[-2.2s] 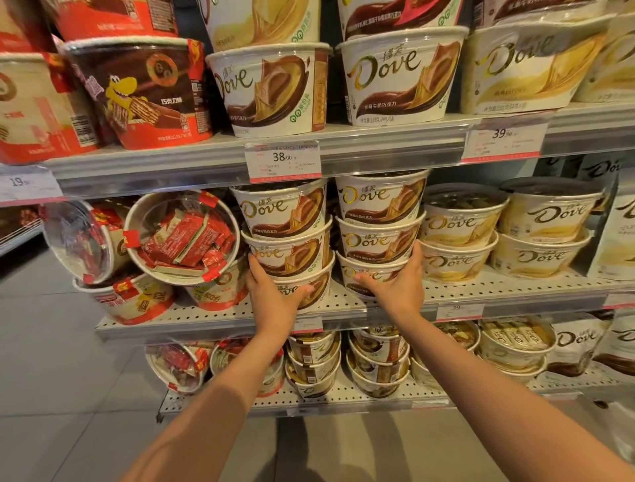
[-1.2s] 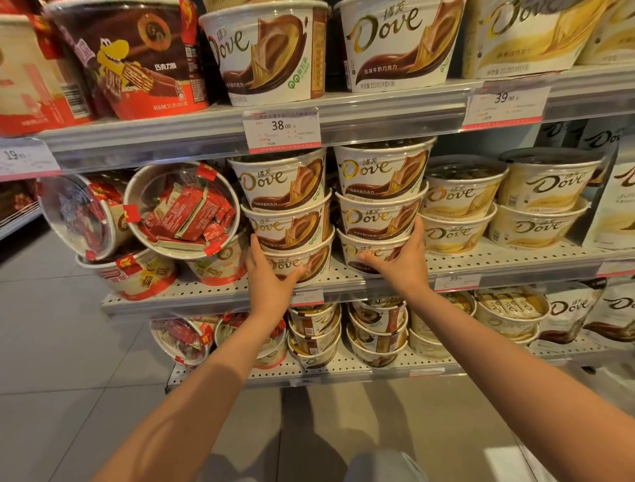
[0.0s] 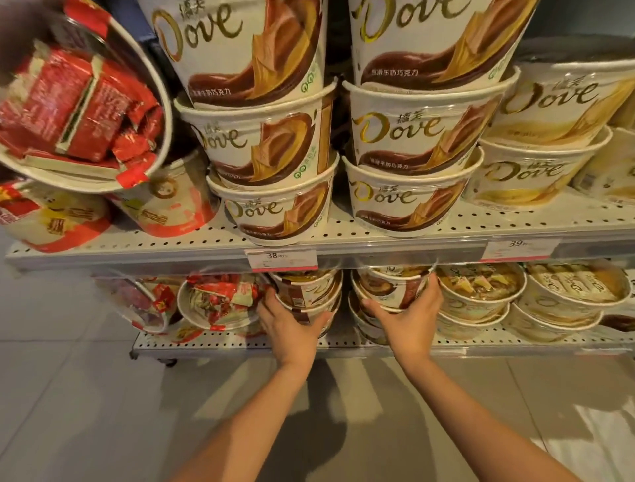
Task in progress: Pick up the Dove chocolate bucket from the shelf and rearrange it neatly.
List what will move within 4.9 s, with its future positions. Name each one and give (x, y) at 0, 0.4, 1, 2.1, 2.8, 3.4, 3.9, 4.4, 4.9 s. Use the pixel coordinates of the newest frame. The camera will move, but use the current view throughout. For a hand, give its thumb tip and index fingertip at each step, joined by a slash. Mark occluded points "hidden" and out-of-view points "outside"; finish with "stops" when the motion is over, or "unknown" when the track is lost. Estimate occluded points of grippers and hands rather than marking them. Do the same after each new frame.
left hand: (329, 312)/(273, 288) (325, 311)/(274, 288) (329, 301)/(275, 275) (330, 305)/(273, 273) (322, 307)/(273, 269) (332, 302)/(273, 274) stops
right hand: (365, 298)/(431, 268) (369, 307)/(420, 267) (389, 313)/(417, 269) (371, 311)/(430, 263) (386, 315)/(419, 265) (367, 308)/(439, 263) (373, 311)/(443, 262) (365, 308)/(441, 270) (371, 313)/(441, 269)

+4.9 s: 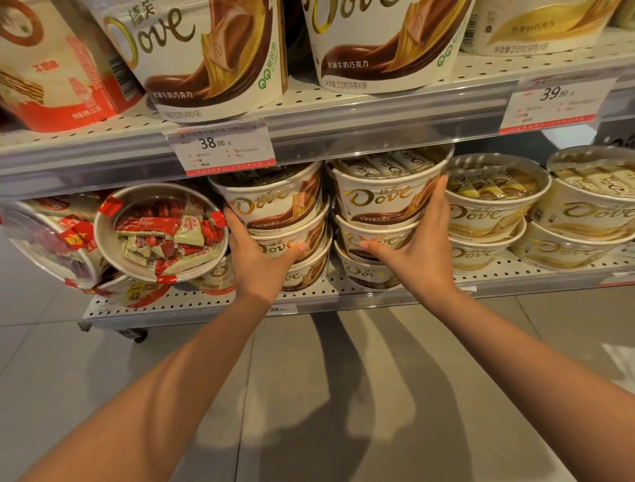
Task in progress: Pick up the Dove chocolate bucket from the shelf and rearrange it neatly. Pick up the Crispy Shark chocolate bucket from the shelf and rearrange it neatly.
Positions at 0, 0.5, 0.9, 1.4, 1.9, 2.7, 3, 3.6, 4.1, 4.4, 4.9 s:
cream and red Crispy Shark bucket: (162, 233) (162, 233) (162, 233) (162, 233) (174, 232) (163, 224) (151, 225) (150, 224) (153, 224) (166, 226) (184, 223)
cream and red Crispy Shark bucket: (54, 241) (54, 241) (54, 241) (54, 241) (54, 241) (54, 241) (54, 241) (45, 239) (37, 238) (53, 242) (63, 238)
left hand: (305, 242)/(227, 201) (308, 253)/(232, 212) (307, 254)/(233, 210) (279, 265)/(235, 215) (148, 261)/(140, 266) (143, 246)/(141, 263) (120, 248)/(131, 260) (118, 261)/(21, 226) (41, 255)/(12, 224) (68, 247)/(45, 213) (116, 261)/(53, 231)
right hand: (359, 238)/(445, 172) (358, 252)/(431, 214) (360, 256)/(427, 212) (360, 255)/(424, 216) (211, 263)/(234, 256) (152, 295)/(210, 224) (147, 259)/(192, 206) (145, 237)/(173, 203) (155, 227)/(174, 206) (163, 236)/(193, 202) (154, 258)/(220, 211)

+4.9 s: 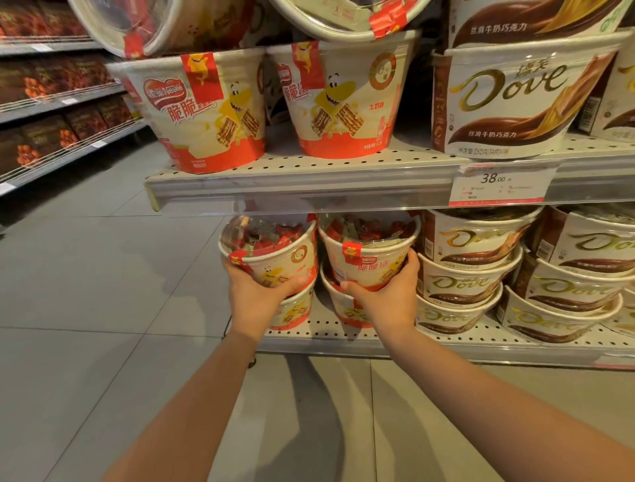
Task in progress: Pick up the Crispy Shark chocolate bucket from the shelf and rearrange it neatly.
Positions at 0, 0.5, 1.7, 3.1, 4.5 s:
cream and red Crispy Shark bucket: (368, 250) (361, 253) (363, 251) (355, 246) (355, 246)
cream and red Crispy Shark bucket: (270, 252) (257, 255) (261, 252) (264, 265) (264, 265)
left hand: (303, 280)/(246, 245) (295, 280)/(229, 250) (295, 284)/(239, 254) (235, 142)/(112, 106) (236, 123)/(153, 85)
right hand: (339, 282)/(401, 243) (348, 287)/(395, 249) (350, 285)/(385, 254) (332, 152)/(396, 89) (289, 88)/(384, 62)

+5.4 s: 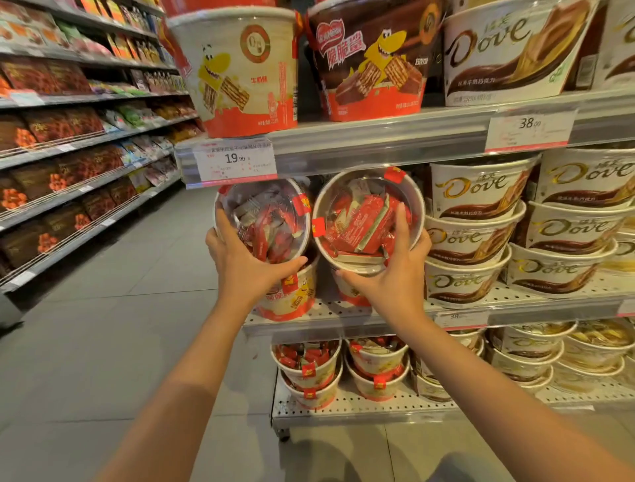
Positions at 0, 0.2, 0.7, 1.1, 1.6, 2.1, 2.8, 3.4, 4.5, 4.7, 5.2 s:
left hand: (303, 256)/(222, 201) (297, 240)/(219, 188) (291, 227)/(228, 198) (298, 242)/(218, 211) (302, 248)/(228, 209) (288, 254)/(219, 210) (293, 258)/(228, 227) (301, 263)/(226, 233) (292, 257)/(246, 233) stops
right hand: (336, 269)/(405, 200) (345, 257)/(389, 196) (354, 218)/(407, 166) (355, 252)/(406, 206) (352, 253)/(401, 220) (348, 259)/(397, 214) (347, 257)/(407, 217) (333, 261)/(403, 204) (343, 253)/(399, 210) (351, 252)/(395, 213) (349, 249)/(403, 212)

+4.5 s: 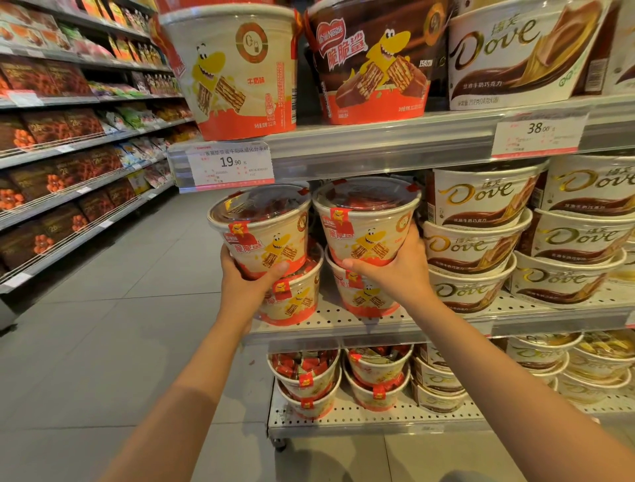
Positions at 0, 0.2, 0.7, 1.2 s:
right hand: (342, 261)/(401, 216) (351, 259)/(396, 219) (349, 256)/(405, 218) (365, 248)/(408, 217)

